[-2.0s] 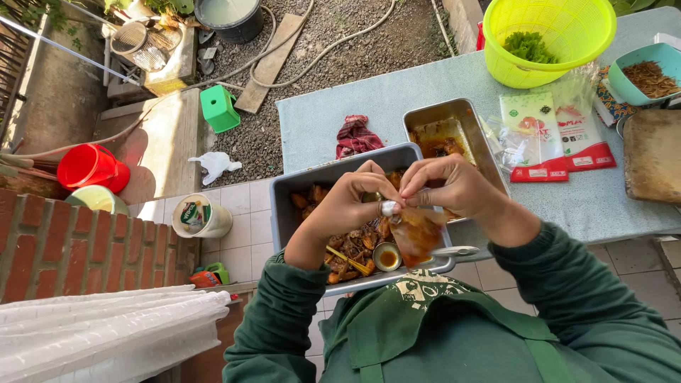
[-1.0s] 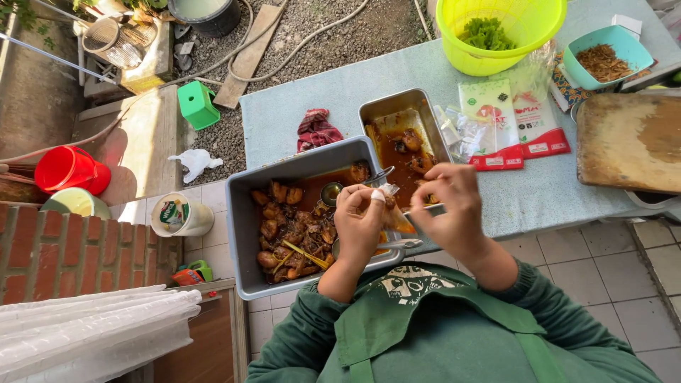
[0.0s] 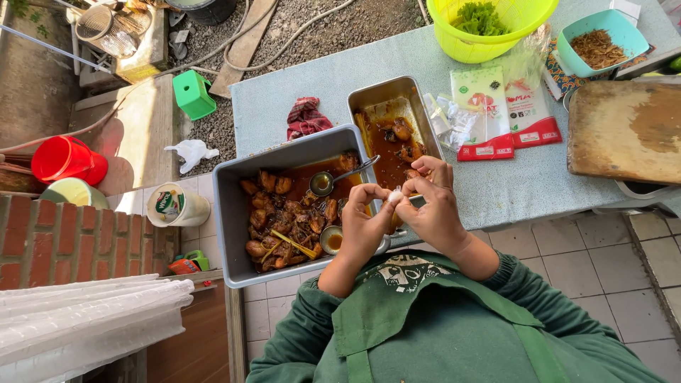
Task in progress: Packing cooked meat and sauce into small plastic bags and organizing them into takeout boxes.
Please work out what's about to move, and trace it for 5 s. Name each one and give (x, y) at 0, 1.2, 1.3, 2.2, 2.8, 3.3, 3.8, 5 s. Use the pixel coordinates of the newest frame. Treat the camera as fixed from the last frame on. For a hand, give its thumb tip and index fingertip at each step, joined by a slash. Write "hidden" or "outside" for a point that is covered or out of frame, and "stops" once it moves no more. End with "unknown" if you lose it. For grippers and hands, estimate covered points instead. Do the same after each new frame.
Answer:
small plastic bag of meat and sauce: (395, 214) hidden hidden (486, 180) (495, 179) stops
small clear plastic bag: hidden hidden hidden hidden (489, 115) (388, 135) (304, 199) (237, 205)
ladle with white handle: (334, 240) (334, 240) (334, 240) (334, 240) (334, 240) (334, 240) (334, 240) (317, 233)
left hand: (395, 200)/(384, 193) (428, 180)/(436, 177) (436, 179)/(443, 179) (441, 193)/(437, 171) (405, 176)/(407, 171) (383, 159)/(390, 159) (281, 198)/(278, 191) (223, 205)/(228, 191)
right hand: (401, 199)/(407, 195) (423, 191)/(439, 190) (433, 190)/(449, 189) (508, 148)/(509, 158) (530, 113)/(529, 119) (407, 162)/(409, 162) (323, 186)/(323, 179) (351, 224)/(346, 221)

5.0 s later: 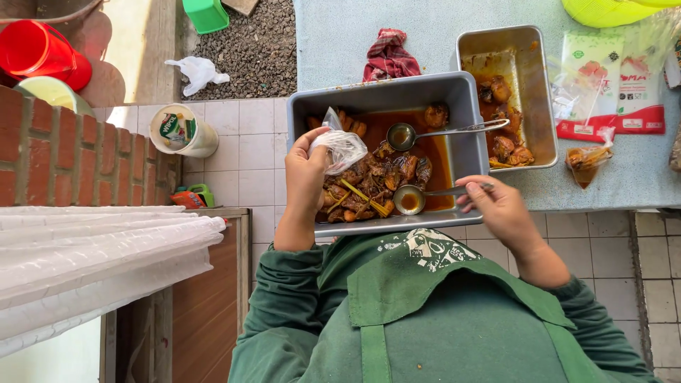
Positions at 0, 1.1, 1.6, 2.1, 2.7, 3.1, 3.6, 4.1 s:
small clear plastic bag: (339, 147) (360, 160) (397, 143) (388, 139) (368, 145) (369, 150) (401, 150) (384, 144)
ladle with white handle: (442, 194) (461, 170) (493, 152) (414, 162) (473, 162) (452, 181) (491, 148) (498, 155)
left hand: (325, 144)/(330, 128) (349, 152)/(349, 149) (400, 149)/(389, 140) (366, 130)/(381, 124) (363, 138)/(356, 130) (353, 139)/(355, 136) (379, 133)/(394, 132) (364, 129)/(379, 126)
right hand: (470, 188)/(459, 184) (523, 160)/(507, 161) (565, 118)/(547, 121) (420, 222)/(420, 216) (513, 178)/(505, 171) (493, 181)/(481, 181) (562, 175)/(554, 164) (586, 160)/(577, 157)

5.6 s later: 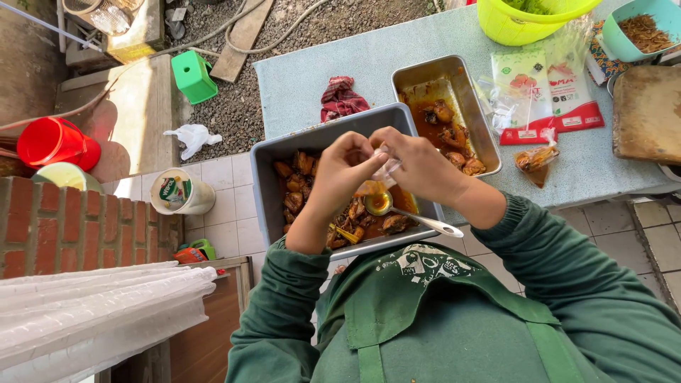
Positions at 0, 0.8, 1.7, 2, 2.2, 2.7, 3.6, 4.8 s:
small clear plastic bag: (379, 177) (406, 169) (436, 167) (447, 182) (458, 182) (537, 167) (496, 186) (496, 186)
small clear plastic bag: hidden hidden hidden hidden hidden hidden (547, 101) (300, 182)
all-metal ladle: (403, 154) (403, 154) (403, 154) (403, 154) (403, 154) (403, 154) (403, 154) (375, 185)
left hand: (383, 158)/(372, 155) (407, 179)/(406, 169) (443, 159)/(428, 137) (455, 173)/(450, 163) (461, 170)/(457, 157) (532, 176)/(538, 167) (480, 149)/(479, 143) (278, 194)/(270, 189)
right hand: (384, 160)/(378, 143) (431, 178)/(432, 177) (453, 164)/(454, 154) (467, 170)/(467, 162) (479, 184)/(483, 160) (587, 128)/(581, 131) (581, 99)/(586, 100) (393, 190)/(394, 188)

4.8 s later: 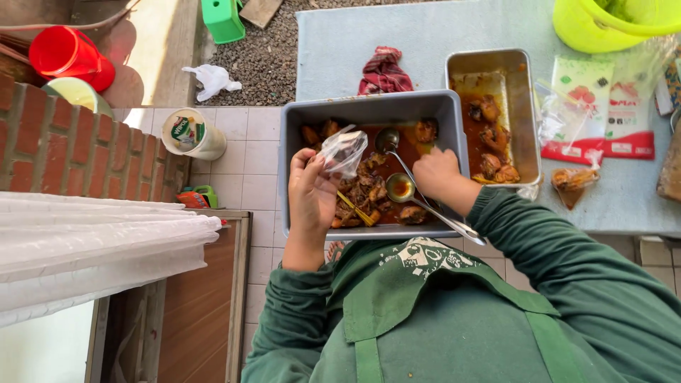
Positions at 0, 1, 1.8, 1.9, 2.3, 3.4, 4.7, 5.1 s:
small clear plastic bag: (343, 152) (316, 179) (372, 187) (364, 185) (373, 192) (306, 187) (314, 191) (318, 175)
ladle with white handle: (431, 211) (431, 211) hidden hidden hidden (424, 195) (374, 146) (405, 135)
all-metal ladle: (405, 168) (411, 129) (420, 126) stops
left hand: (318, 159)/(309, 153) (302, 177)/(304, 167) (346, 182)/(344, 170) (351, 181)/(343, 167) (356, 194)/(360, 179) (296, 178)/(292, 169) (300, 180)/(304, 179) (304, 163)/(307, 165)
right hand: (426, 178)/(426, 176) (427, 111)/(432, 118) (388, 180)/(383, 184) (380, 180)/(376, 182) (388, 174)/(386, 167) (443, 204)/(448, 193) (402, 134)/(388, 139) (454, 114)/(432, 125)

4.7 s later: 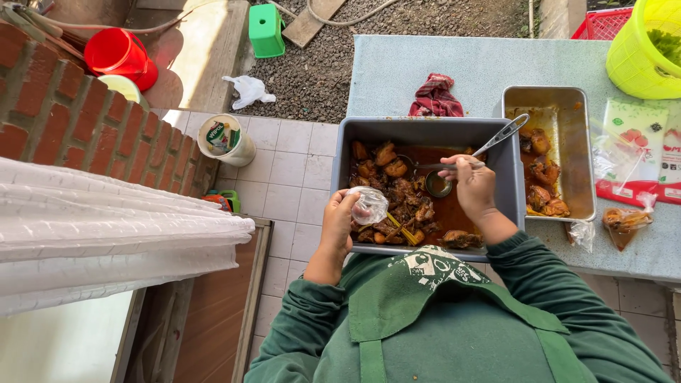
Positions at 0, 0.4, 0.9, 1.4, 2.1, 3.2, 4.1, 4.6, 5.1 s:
small clear plastic bag: (367, 205) (370, 190) (411, 182) (398, 168) (382, 179) (397, 185) (481, 187) (513, 208) (599, 190)
ladle with white handle: (431, 167) (471, 159) (439, 172) (439, 167) (464, 166) (496, 231) (506, 244) stops
left hand: (356, 193)/(358, 192) (358, 177)/(359, 179) (403, 157)/(406, 157) (376, 160)/(388, 156) (359, 168)/(377, 163) (374, 167)/(389, 167) (467, 164)/(465, 161) (519, 216)/(529, 191) (582, 186)/(593, 188)
right hand: (462, 158)/(445, 161) (525, 142)/(500, 151) (464, 176)/(456, 177) (464, 213)/(458, 209) (508, 161)/(492, 165) (545, 238)/(538, 234) (505, 178)/(501, 171) (534, 222)/(522, 201) (644, 177)/(658, 127)

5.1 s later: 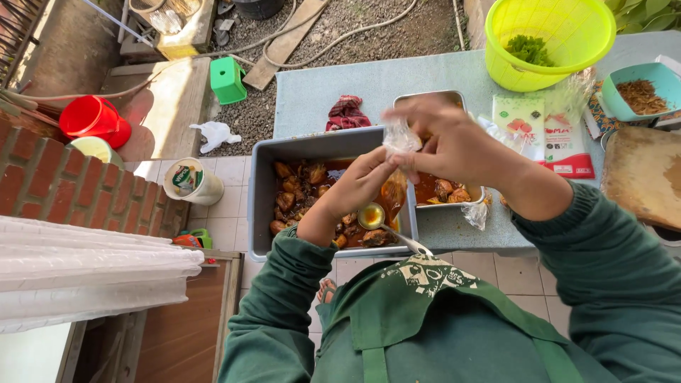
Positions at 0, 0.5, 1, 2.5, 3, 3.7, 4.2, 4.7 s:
small clear plastic bag: (398, 162) (406, 184) (411, 187) (420, 195) (428, 204) (440, 203) (475, 201) (498, 175)
left hand: (398, 162)/(413, 163) (406, 157)/(422, 161) (417, 184)/(419, 183) (428, 188)/(411, 171) (440, 200)/(433, 192) (455, 203)/(449, 189) (488, 207)/(494, 196) (443, 198)/(432, 173)
right hand: (407, 143)/(401, 103) (425, 148)/(406, 124) (450, 178)/(456, 172) (433, 197)/(436, 188) (451, 204)/(451, 197) (466, 209)/(472, 205) (525, 187)/(536, 188) (540, 149)/(536, 146)

